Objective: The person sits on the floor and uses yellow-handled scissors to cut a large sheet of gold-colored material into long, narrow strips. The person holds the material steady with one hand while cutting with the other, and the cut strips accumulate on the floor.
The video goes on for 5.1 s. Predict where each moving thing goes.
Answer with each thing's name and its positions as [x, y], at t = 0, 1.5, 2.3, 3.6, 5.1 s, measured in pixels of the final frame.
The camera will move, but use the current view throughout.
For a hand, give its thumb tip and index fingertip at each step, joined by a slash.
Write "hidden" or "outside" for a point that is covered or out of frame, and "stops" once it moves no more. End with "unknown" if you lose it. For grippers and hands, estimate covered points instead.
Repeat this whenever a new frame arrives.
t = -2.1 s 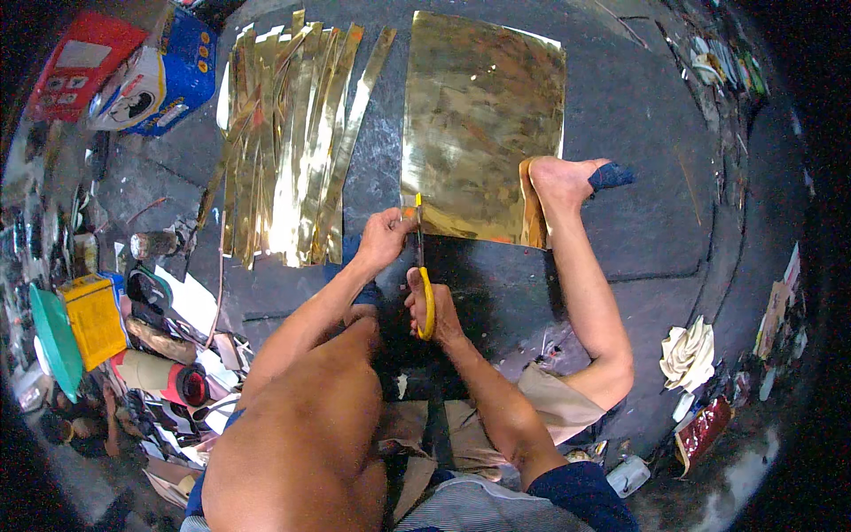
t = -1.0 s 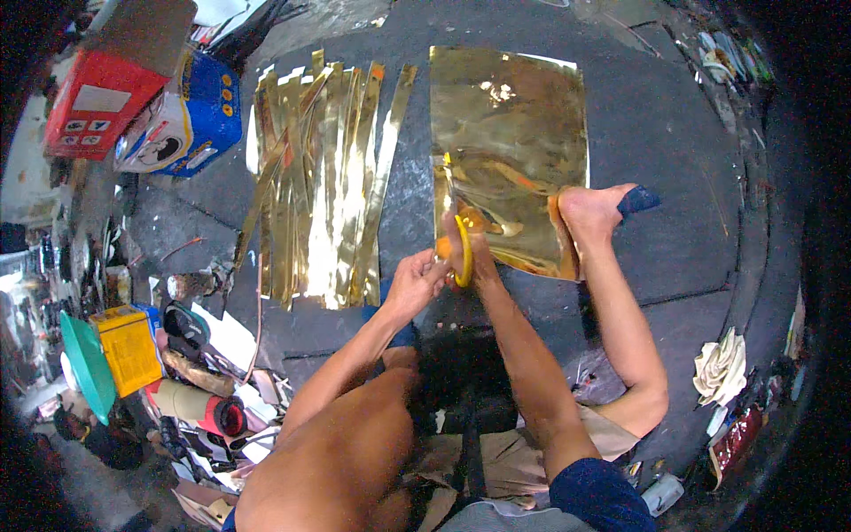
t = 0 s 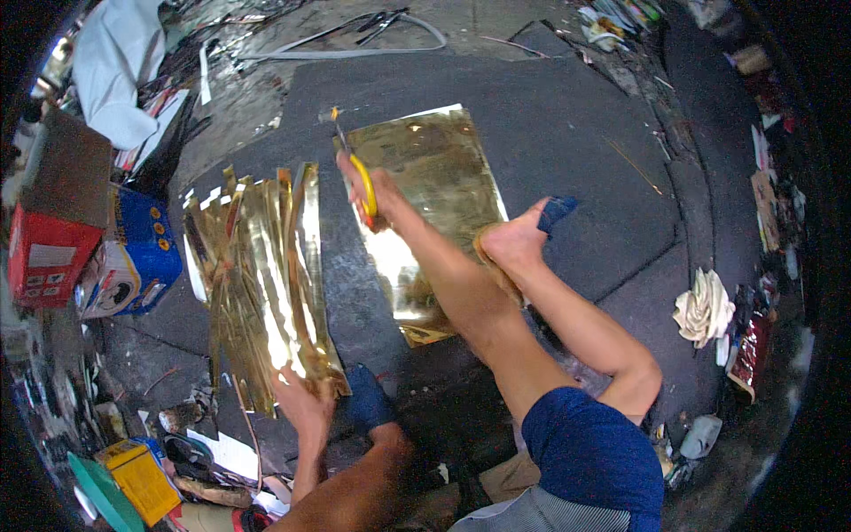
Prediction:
yellow-handled scissors: [354, 162] [436, 375] [431, 364] [360, 155] [440, 419]
large gold sheet: [432, 206] [435, 223] [436, 221] [443, 206] [425, 232]
narrow gold strip: hidden hidden hidden [363, 254] [312, 267]
left hand: [328, 377]/[307, 363] [409, 325]/[405, 337] [413, 331]/[415, 340] [398, 363]/[403, 365] [389, 319]/[390, 322]
right hand: [345, 165]/[359, 199] [430, 378]/[435, 407] [422, 368]/[435, 397] [349, 148]/[357, 181] [444, 418]/[434, 445]

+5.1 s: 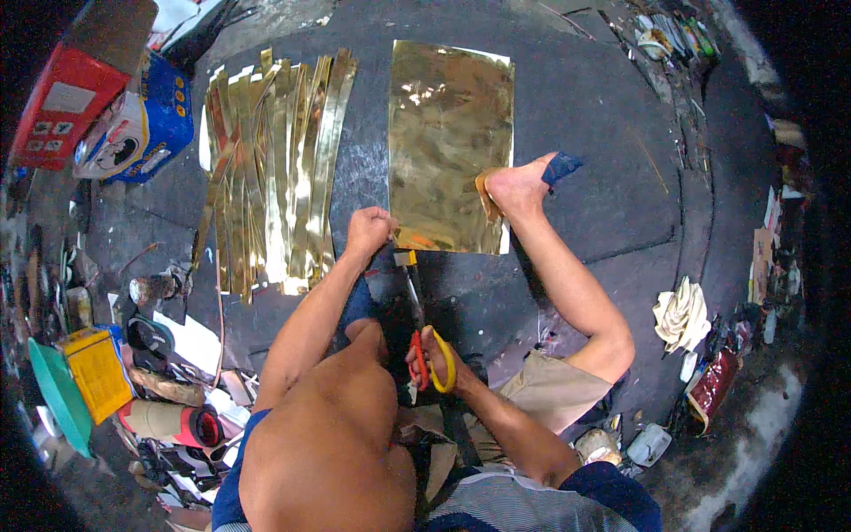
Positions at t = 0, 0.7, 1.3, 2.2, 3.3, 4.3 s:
yellow-handled scissors: [424, 330] [421, 305] [416, 284] [414, 240] [411, 112] [409, 97]
large gold sheet: [451, 144] [456, 146] [457, 146] [456, 141] [457, 117] [466, 112]
left hand: [392, 222]/[392, 225] [396, 218]/[394, 226] [405, 241]/[396, 254] [405, 240]/[406, 249] [402, 249]/[404, 259] [400, 259]/[396, 271]
right hand: [430, 327]/[411, 359] [425, 303]/[404, 335] [412, 285]/[408, 321] [407, 239]/[405, 274] [404, 102]/[402, 131] [399, 87]/[398, 112]

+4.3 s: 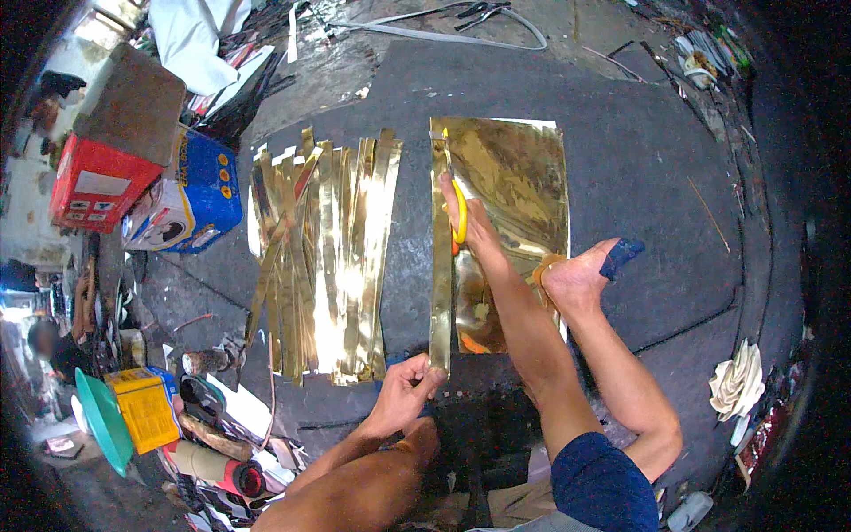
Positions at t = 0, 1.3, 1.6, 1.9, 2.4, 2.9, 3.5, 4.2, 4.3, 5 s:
yellow-handled scissors: [453, 184] [484, 430] [483, 406] [484, 391] [481, 385] [481, 367] [474, 307] [465, 190] [470, 169] [495, 132]
large gold sheet: [509, 223] [509, 234] [511, 233] [510, 231] [511, 231] [511, 234] [509, 231] [515, 226] [522, 224] [516, 240]
narrow gold strip: hidden hidden hidden hidden hidden hidden hidden [457, 255] [460, 249] [382, 238]
left hand: [443, 370]/[440, 381] [458, 330]/[461, 330] [462, 323]/[461, 328] [471, 331]/[463, 342] [473, 341]/[472, 349] [473, 341]/[472, 350] [471, 344]/[470, 355] [467, 363]/[466, 374] [463, 366]/[461, 378] [364, 351]/[351, 332]
right hand: [441, 177]/[445, 198] [492, 432]/[471, 455] [484, 407]/[466, 434] [482, 395]/[473, 422] [472, 391]/[473, 418] [473, 370]/[475, 400] [466, 306]/[464, 335] [459, 182]/[457, 209] [458, 158]/[457, 188] [500, 118]/[489, 164]

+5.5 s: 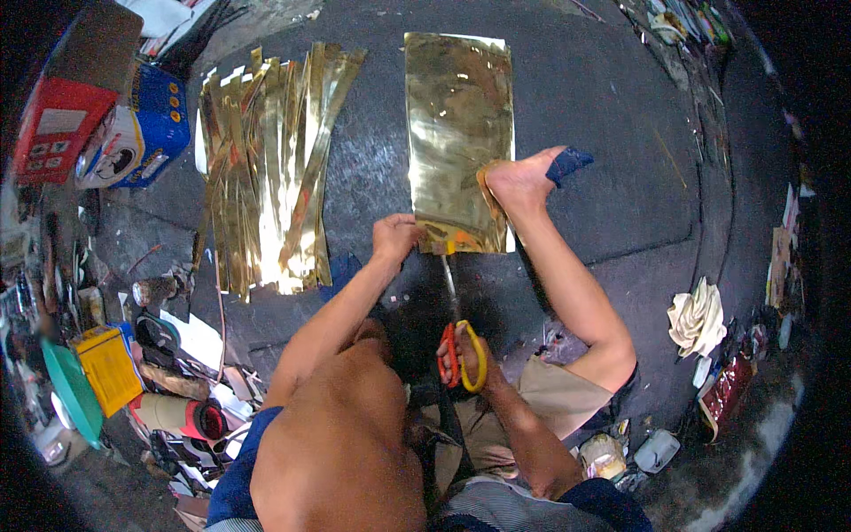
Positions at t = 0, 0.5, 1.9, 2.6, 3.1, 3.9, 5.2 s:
yellow-handled scissors: [456, 322] [443, 302] [439, 262] [438, 213] [429, 178] [427, 32] [511, 362]
large gold sheet: [460, 140] [458, 141] [463, 141] [460, 134] [460, 128] [459, 132] [482, 130]
narrow gold strip: hidden hidden hidden hidden hidden [390, 150] [308, 173]
left hand: [422, 227]/[421, 227] [419, 221]/[418, 231] [430, 244]/[431, 251] [433, 252]/[435, 259] [430, 252]/[428, 260] [374, 281]/[375, 287] [469, 195]/[452, 187]
right hand: [465, 322]/[442, 347] [443, 304]/[429, 338] [434, 263]/[436, 303] [430, 208]/[427, 242] [423, 173]/[421, 199] [419, 24]/[425, 66] [513, 377]/[479, 394]

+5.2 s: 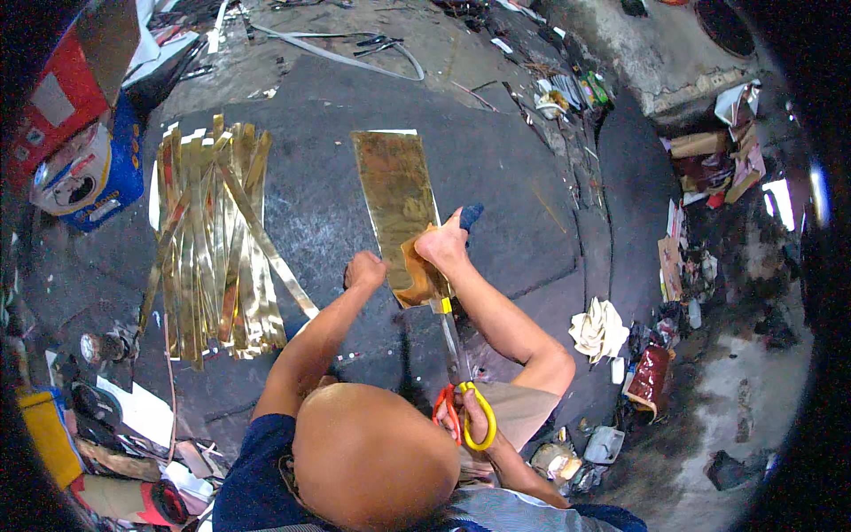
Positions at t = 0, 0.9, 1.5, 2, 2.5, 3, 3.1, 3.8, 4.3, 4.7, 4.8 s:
yellow-handled scissors: [460, 380] [438, 376] [371, 377] [354, 348] [351, 337] [348, 331] [348, 332] [332, 296] [319, 249] [311, 215] [311, 216]
large gold sheet: [400, 210] [335, 209] [333, 212] [337, 212] [338, 210] [337, 211] [337, 212] [337, 211] [342, 201] [340, 191] [339, 193]
left hand: [389, 265]/[373, 260] [310, 235]/[305, 236] [318, 288]/[314, 294] [317, 287]/[312, 297] [328, 304]/[328, 314] [329, 303]/[330, 313] [329, 303]/[329, 314] [325, 302]/[328, 313] [332, 300]/[336, 306] [330, 303]/[335, 312] [331, 305]/[336, 313]
right hand: [466, 390]/[441, 414] [443, 387]/[429, 410] [376, 368]/[370, 404] [355, 350]/[354, 380] [349, 339]/[354, 372] [345, 334]/[352, 367] [345, 333]/[353, 367] [326, 299]/[332, 329] [306, 253]/[319, 267] [304, 208]/[310, 244] [304, 209]/[311, 246]

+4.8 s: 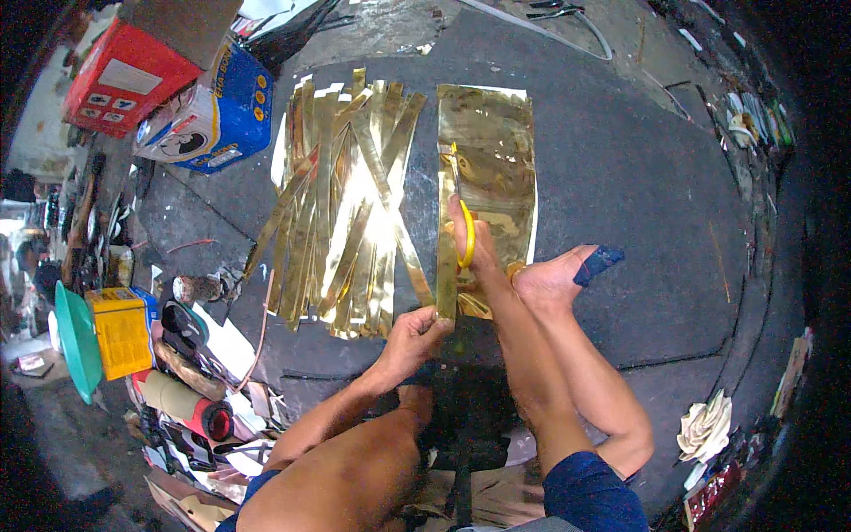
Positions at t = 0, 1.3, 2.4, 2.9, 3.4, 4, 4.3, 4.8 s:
yellow-handled scissors: [461, 203] [458, 143] [514, 329] [465, 389] [470, 358] [470, 347] [472, 338] [475, 314]
narrow gold strip: [447, 221] [439, 207] [394, 226] stops
left hand: [450, 319]/[453, 329] [436, 335]/[433, 345] [464, 299]/[448, 285] [456, 287]/[450, 278] [457, 281]/[452, 283] [460, 297]/[453, 307] [464, 298]/[457, 310] [466, 299]/[462, 310]
right hand: [452, 194]/[455, 236] [449, 132]/[456, 184] [514, 332]/[492, 344] [469, 395]/[449, 419] [471, 361]/[454, 389] [466, 351]/[457, 380] [466, 342]/[460, 373] [467, 316]/[466, 351]

